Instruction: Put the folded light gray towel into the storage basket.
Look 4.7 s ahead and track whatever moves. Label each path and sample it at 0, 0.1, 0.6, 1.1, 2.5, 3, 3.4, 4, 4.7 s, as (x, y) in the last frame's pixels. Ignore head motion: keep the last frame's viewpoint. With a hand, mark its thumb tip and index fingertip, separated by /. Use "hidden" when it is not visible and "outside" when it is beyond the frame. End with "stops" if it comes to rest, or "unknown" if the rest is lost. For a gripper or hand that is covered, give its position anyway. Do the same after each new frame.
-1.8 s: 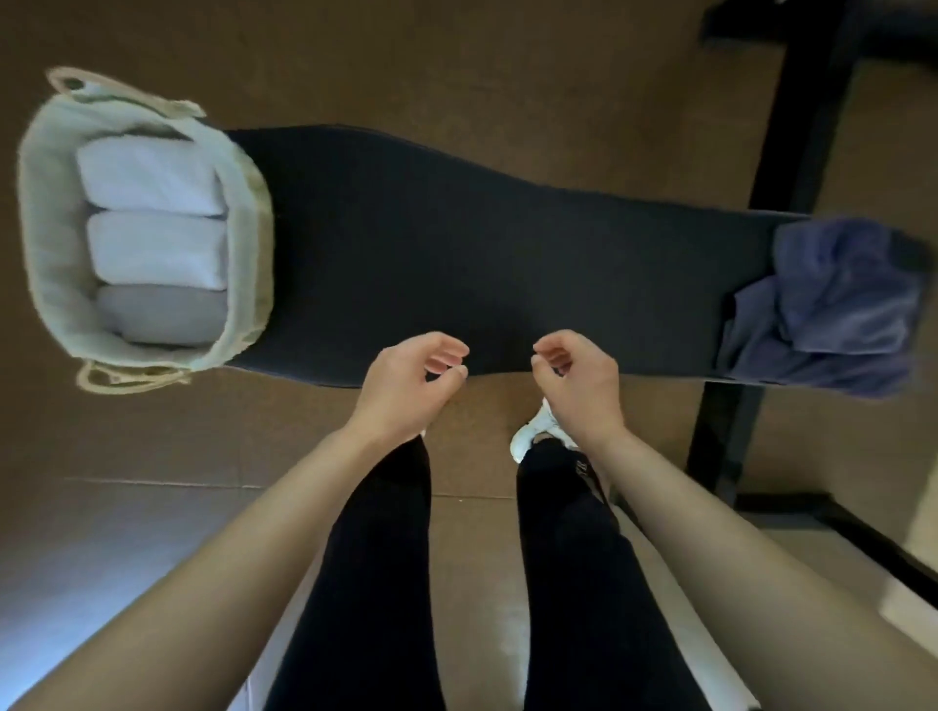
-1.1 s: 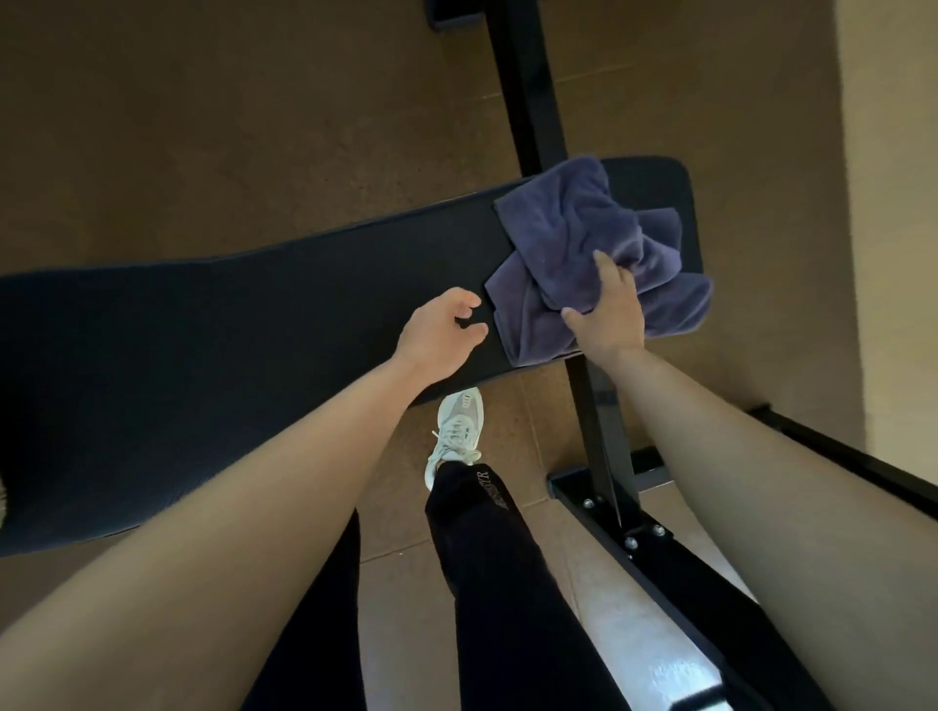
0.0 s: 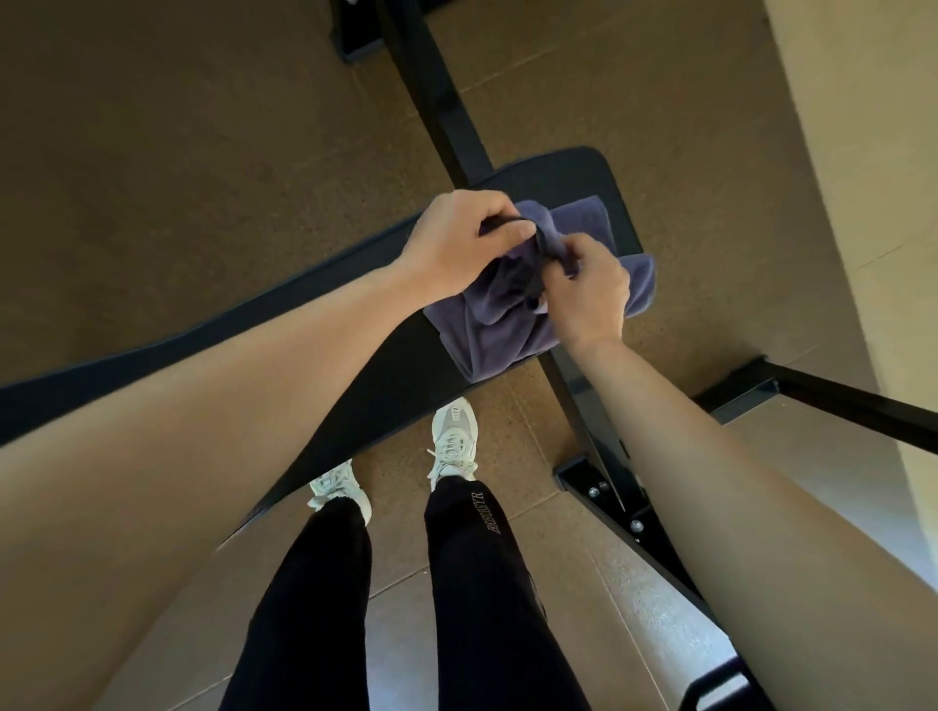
dark purple towel: (520, 267) (520, 267) (432, 303) (330, 387) (171, 430) (186, 436) (186, 436) (186, 436) (179, 434)
left hand: (526, 225)/(516, 240) (520, 212)/(505, 240) (339, 315)/(347, 332) (346, 372)/(322, 313) (61, 594)/(86, 556) (175, 554)/(161, 503) (163, 572)/(151, 534) (31, 459)/outside outside
right hand: (557, 259)/(551, 255) (571, 246)/(555, 240) (526, 254)/(515, 237) (282, 335)/(303, 327) (349, 456)/(361, 448) (301, 465)/(279, 420) (294, 492)/(277, 451) (253, 478)/(221, 413) (260, 477)/(227, 411)

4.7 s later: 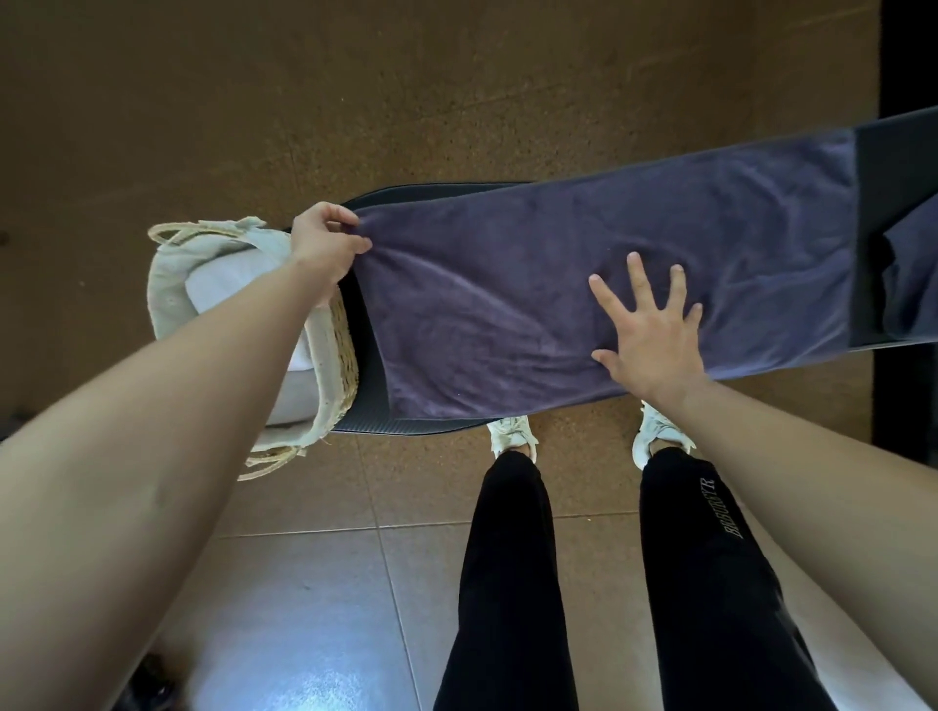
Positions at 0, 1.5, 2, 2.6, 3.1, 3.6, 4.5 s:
dark purple towel: (608, 276) (619, 289) (614, 285) (664, 277) (632, 288) (537, 308) (514, 292)
left hand: (369, 246)/(360, 224) (885, 352)/(837, 320) (828, 338)/(826, 322) (926, 349)/(936, 337) (659, 387)/(669, 373) (505, 419)/(500, 406) (452, 391)/(424, 381)
right hand: (598, 356)/(603, 276) (842, 305)/(835, 329) (852, 243)/(849, 258) outside (724, 166)/(719, 187) (505, 195)/(508, 205) (573, 299)/(584, 276)

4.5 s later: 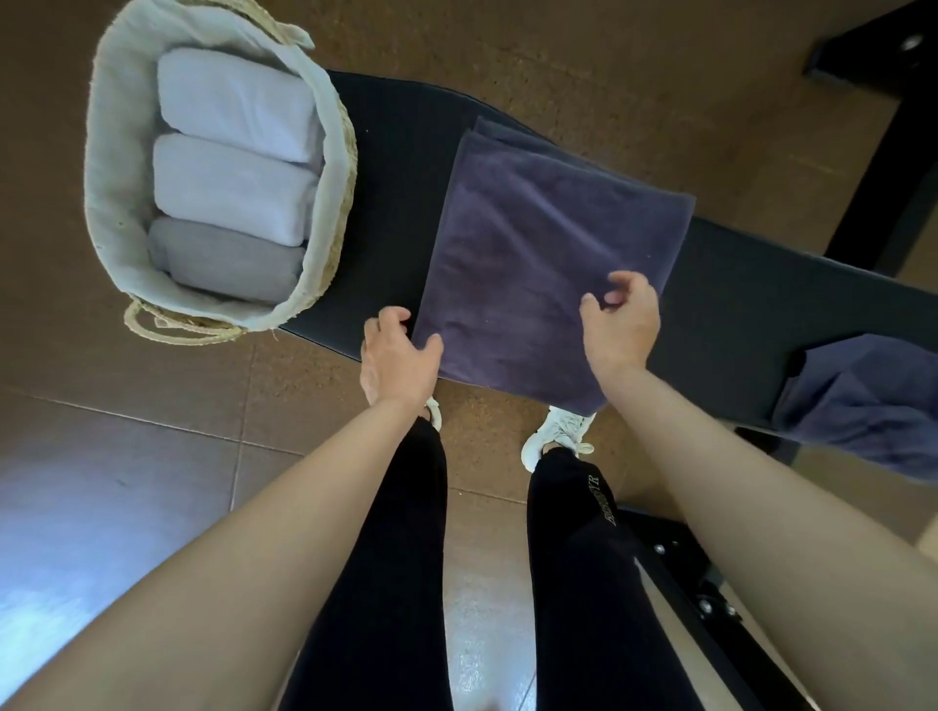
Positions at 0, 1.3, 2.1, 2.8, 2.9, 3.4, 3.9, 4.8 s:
dark purple towel: (545, 267) (569, 312) (559, 270) (599, 309) (605, 305) (598, 307) (587, 303) (620, 305)
left hand: (435, 335)/(405, 313) (432, 353)/(428, 341) (541, 279)/(553, 268) (588, 355)/(593, 253) (598, 354)/(598, 247) (533, 304)/(532, 274) (555, 301)/(560, 298) (608, 288)/(621, 238)
right hand: (588, 298)/(605, 282) (659, 401)/(672, 376) (658, 294)/(689, 279) (691, 353)/(688, 331) (700, 345)/(698, 313) (671, 326)/(682, 273) (644, 317)/(653, 272) (702, 329)/(714, 267)

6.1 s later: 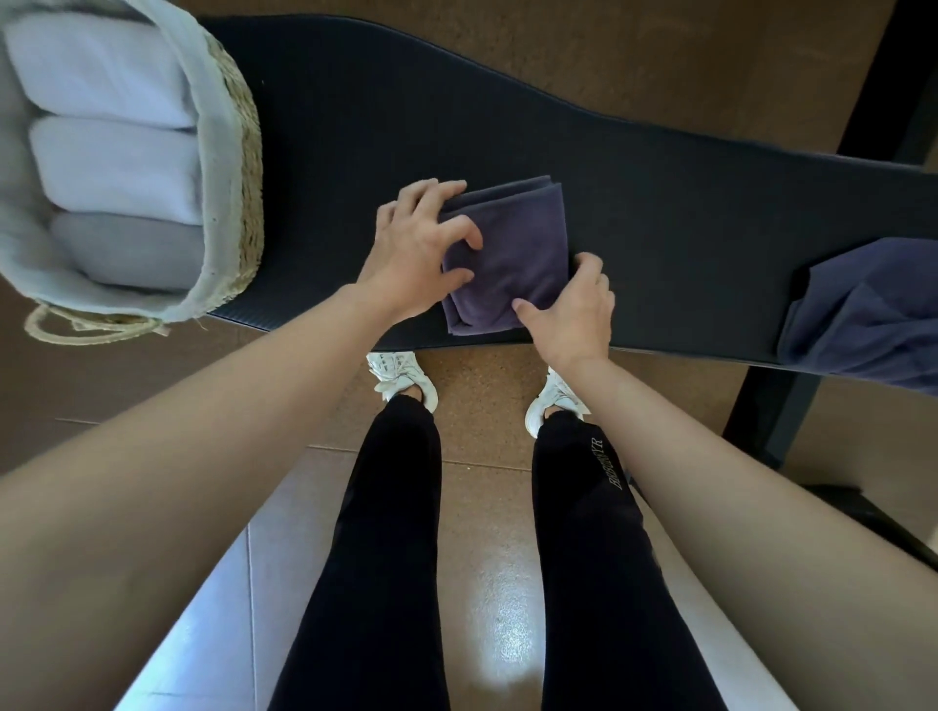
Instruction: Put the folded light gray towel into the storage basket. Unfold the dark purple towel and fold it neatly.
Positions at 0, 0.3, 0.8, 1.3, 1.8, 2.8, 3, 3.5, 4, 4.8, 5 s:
dark purple towel: (503, 257) (496, 250) (484, 256) (471, 276) (463, 289) (106, 267) (109, 265) (125, 263) (102, 256) stops
left hand: (465, 279)/(470, 245) (469, 290)/(450, 245) (471, 295)/(444, 229) (463, 244)/(432, 226) (447, 301)/(423, 257) (50, 258)/(38, 201) (71, 267)/(54, 209) (98, 282)/(54, 214) (48, 284)/outside (241, 289)/(199, 241) (459, 345)/(468, 329)
right hand: (516, 303)/(571, 264) (529, 279)/(557, 258) (542, 305)/(527, 267) (495, 342)/(484, 290) (479, 331)/(498, 286) (156, 278)/(116, 224) (169, 284)/(129, 231) (182, 276)/(152, 221) (195, 277)/(169, 220) (467, 341)/(468, 300) (554, 355)/(550, 320)

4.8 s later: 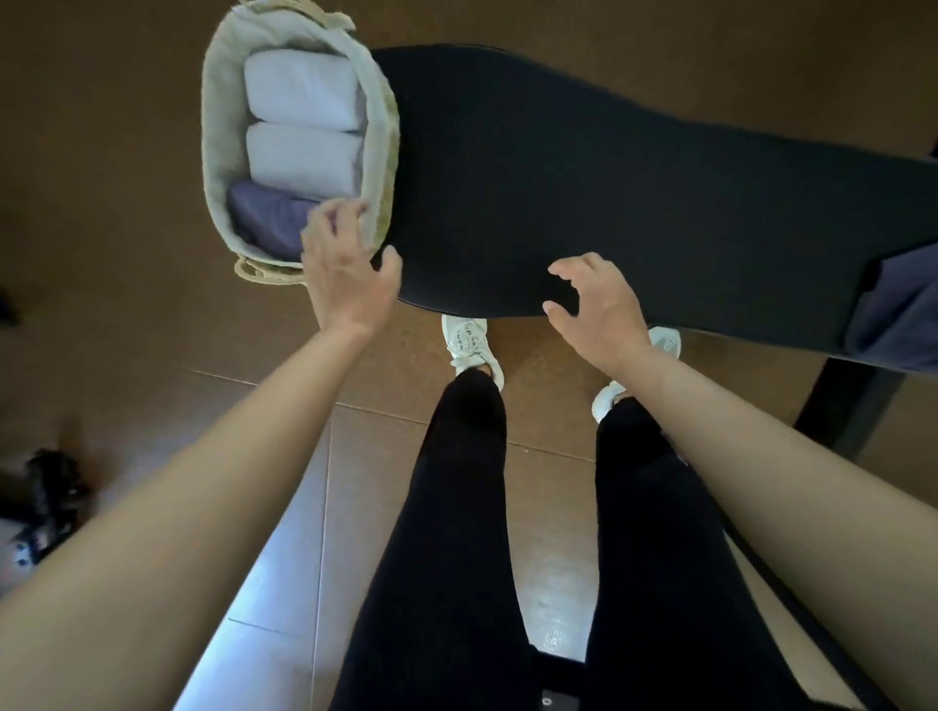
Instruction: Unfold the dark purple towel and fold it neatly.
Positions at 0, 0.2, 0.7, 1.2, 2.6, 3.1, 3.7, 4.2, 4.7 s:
dark purple towel with logo: (900, 311) (900, 311) (900, 311) outside (734, 260) (689, 227) (683, 215) (708, 162) (807, 79)
left hand: (386, 247)/(360, 211) (546, 301)/(553, 290) (837, 305)/(843, 303) (914, 350)/(886, 310) (800, 264)/(794, 275) (603, 140)/(599, 112) (557, 197)/(532, 194) (563, 39)/(571, 67) (568, 98)/(556, 114)
right hand: (550, 302)/(554, 269) (625, 317)/(623, 289) (923, 347)/outside outside (871, 263)/(866, 255) outside (844, 305)/(864, 307) outside outside

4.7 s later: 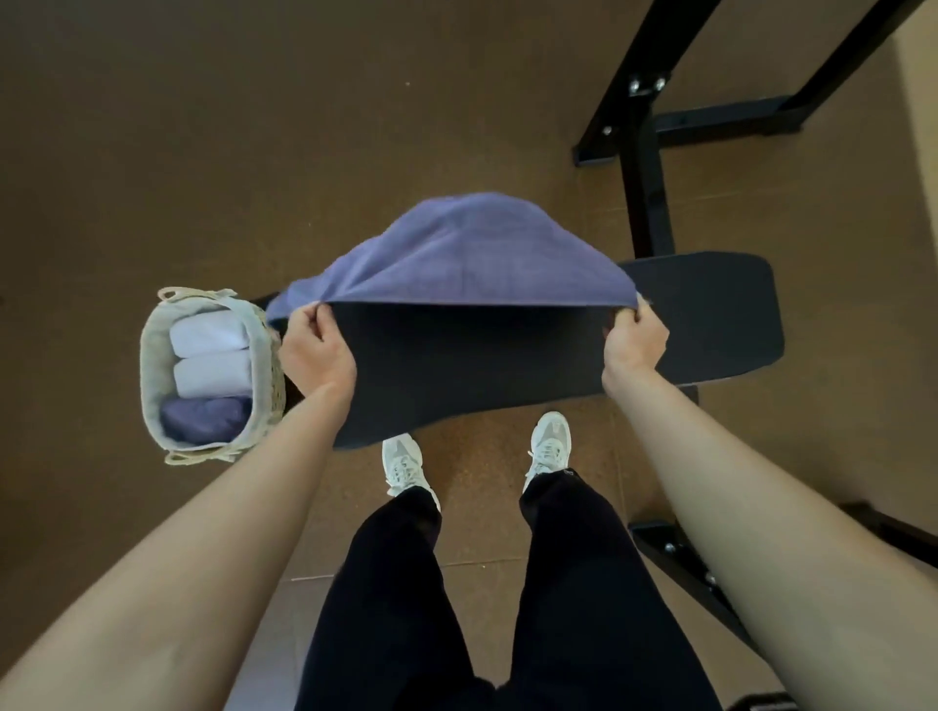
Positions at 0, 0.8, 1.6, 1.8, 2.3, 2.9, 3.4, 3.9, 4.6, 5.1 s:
dark purple towel with logo: (469, 258) (465, 344) (465, 344) (465, 344) (472, 336) (499, 326) (473, 343) (427, 352) (407, 348) (409, 350)
left hand: (312, 308)/(320, 313) (455, 398)/(441, 366) (510, 373)/(507, 340) (552, 352)/(551, 313) (559, 355)/(560, 302) (605, 320)/(605, 320) (551, 280)/(561, 279) (409, 304)/(420, 296) (312, 311)/(328, 291) (331, 314)/(313, 289)
right hand: (628, 307)/(629, 293) (514, 393)/(527, 352) (597, 351)/(627, 338) (611, 349)/(628, 341) (610, 364)/(618, 355) (617, 364)/(608, 352) (584, 408)/(590, 401) (472, 429)/(482, 431) (350, 440)/(360, 441) (429, 371)/(446, 354)

